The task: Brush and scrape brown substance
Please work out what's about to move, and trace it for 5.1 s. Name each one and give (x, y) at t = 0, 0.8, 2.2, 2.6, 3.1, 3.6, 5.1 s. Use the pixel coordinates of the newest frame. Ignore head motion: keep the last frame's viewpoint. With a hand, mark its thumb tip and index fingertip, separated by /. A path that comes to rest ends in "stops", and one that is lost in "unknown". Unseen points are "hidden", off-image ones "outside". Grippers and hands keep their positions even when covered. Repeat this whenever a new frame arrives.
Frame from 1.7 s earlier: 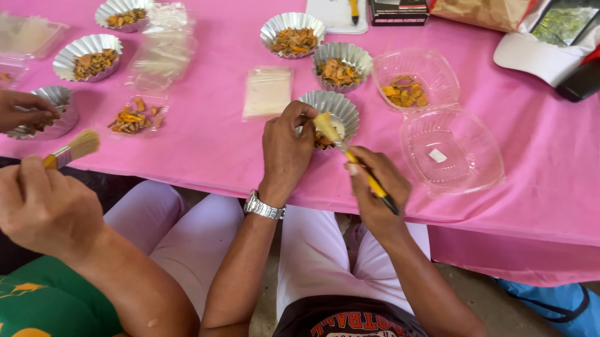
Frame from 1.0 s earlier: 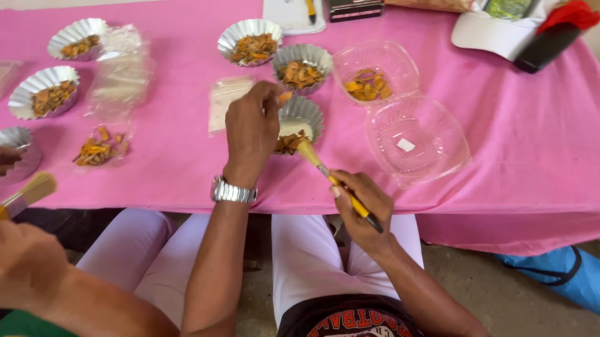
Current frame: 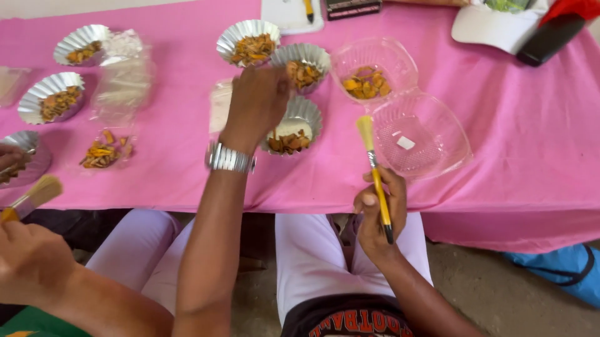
yellow-handled paintbrush: (376, 178) (362, 192) (306, 155) (288, 161) (292, 165) (298, 161) (295, 160)
small orange-brown chip: hidden hidden (267, 121) (248, 130) (245, 132) stops
left hand: (282, 83)/(286, 100) (273, 145)/(273, 150) (265, 132)/(269, 113) (253, 137)/(255, 120) (250, 141)/(251, 115) (251, 142)/(251, 119) (249, 143)/(249, 125)
right hand: (372, 196)/(377, 170) (357, 213)/(361, 188) (306, 153)/(295, 141) (282, 160)/(271, 148) (288, 163)/(277, 152) (293, 160)/(282, 146) (292, 157)/(278, 149)

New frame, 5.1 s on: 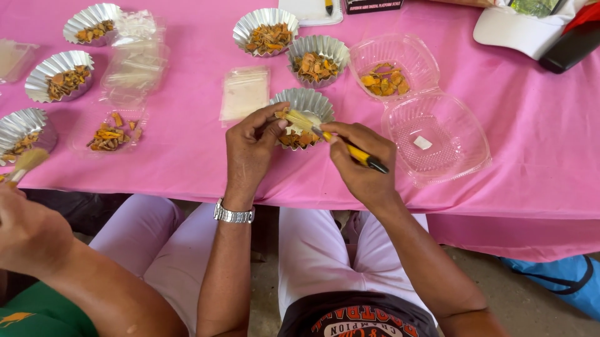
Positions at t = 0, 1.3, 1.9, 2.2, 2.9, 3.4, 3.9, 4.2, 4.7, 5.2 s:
yellow-handled paintbrush: (337, 141) (344, 148) (342, 109) (327, 103) (327, 104) (332, 96) (324, 139) (319, 134) (334, 133) (333, 127)
small orange-brown chip: (280, 114) (285, 115) (290, 116) (304, 122) (304, 125) (297, 121) (275, 95) (277, 91) (279, 93) (284, 91)
left hand: (283, 123)/(286, 103) (289, 123)/(293, 104) (287, 124)/(281, 99) (299, 127)/(300, 118) (299, 126)/(306, 121) (288, 119)/(289, 119) (267, 95)/(267, 96) (270, 93)/(275, 95) (271, 93)/(273, 97) (273, 90)/(278, 94)
right hand: (334, 138)/(321, 128) (339, 143)/(328, 132) (334, 120)/(326, 107) (318, 115)/(310, 99) (312, 115)/(314, 114) (318, 107)/(311, 94) (320, 135)/(310, 122) (312, 134)/(306, 118) (330, 130)/(322, 115) (331, 124)/(326, 105)

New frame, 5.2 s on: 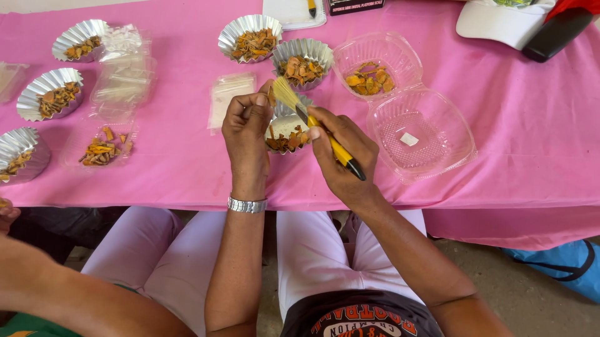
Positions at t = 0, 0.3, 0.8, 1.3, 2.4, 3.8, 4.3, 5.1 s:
yellow-handled paintbrush: (318, 129) (319, 135) (340, 162) (362, 181) (371, 179) (328, 119) (320, 140) (318, 141)
left hand: (259, 95)/(265, 99) (263, 97)/(267, 100) (284, 103)/(285, 107) (368, 62)/(371, 69) (297, 132)/(297, 127) (274, 122)/(278, 108) (274, 124)/(271, 119) (272, 123)/(271, 123)
right hand: (316, 126)/(310, 108) (315, 129)/(308, 115) (335, 162)/(332, 145) (358, 182)/(353, 164) (369, 182)/(368, 165) (319, 118)/(317, 99) (308, 135)/(303, 123) (309, 135)/(303, 125)

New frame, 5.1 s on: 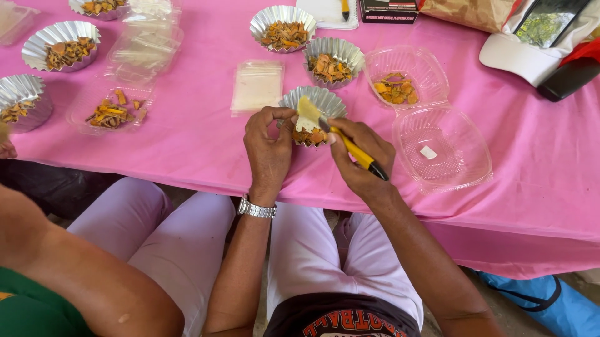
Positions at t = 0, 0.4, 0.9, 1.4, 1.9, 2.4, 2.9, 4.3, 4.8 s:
left hand: (294, 115)/(294, 115) (293, 116)/(291, 104) (289, 118)/(291, 101) (290, 117)/(293, 99) (290, 118)/(293, 102) (297, 116)/(299, 104) (294, 117)/(293, 105) (292, 118)/(291, 108) (291, 119)/(289, 109)
right hand: (334, 131)/(331, 121) (327, 133)/(324, 123) (334, 130)/(331, 119) (320, 135)/(317, 125) (327, 133)/(323, 123) (327, 133)/(324, 123) (331, 135)/(327, 123) (338, 133)/(332, 126) (326, 136)/(324, 131)

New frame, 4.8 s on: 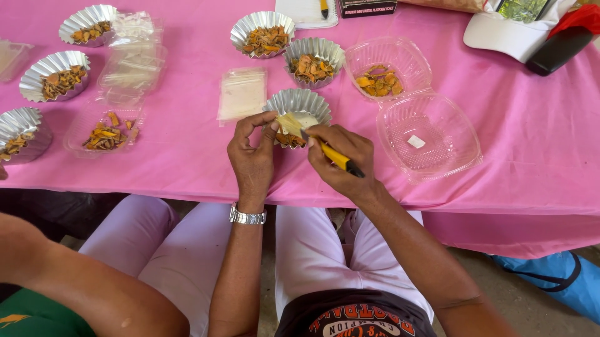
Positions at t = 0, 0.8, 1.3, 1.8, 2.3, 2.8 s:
yellow-handled paintbrush: (322, 146) (322, 145) (323, 149) (324, 148) (357, 169) (368, 184)
small orange-brown chip: (276, 124) (276, 124) (275, 123) (276, 123) (292, 95) hidden
left hand: (276, 122)/(273, 113) (277, 123)/(272, 111) (276, 123)/(268, 114) (277, 123)/(268, 115) (288, 99)/(295, 86) (368, 76)/(366, 83)
right hand: (310, 137)/(307, 132) (313, 136)/(307, 128) (311, 140)/(308, 134) (313, 140)/(310, 134) (350, 157)/(347, 153) (362, 175)/(364, 167)

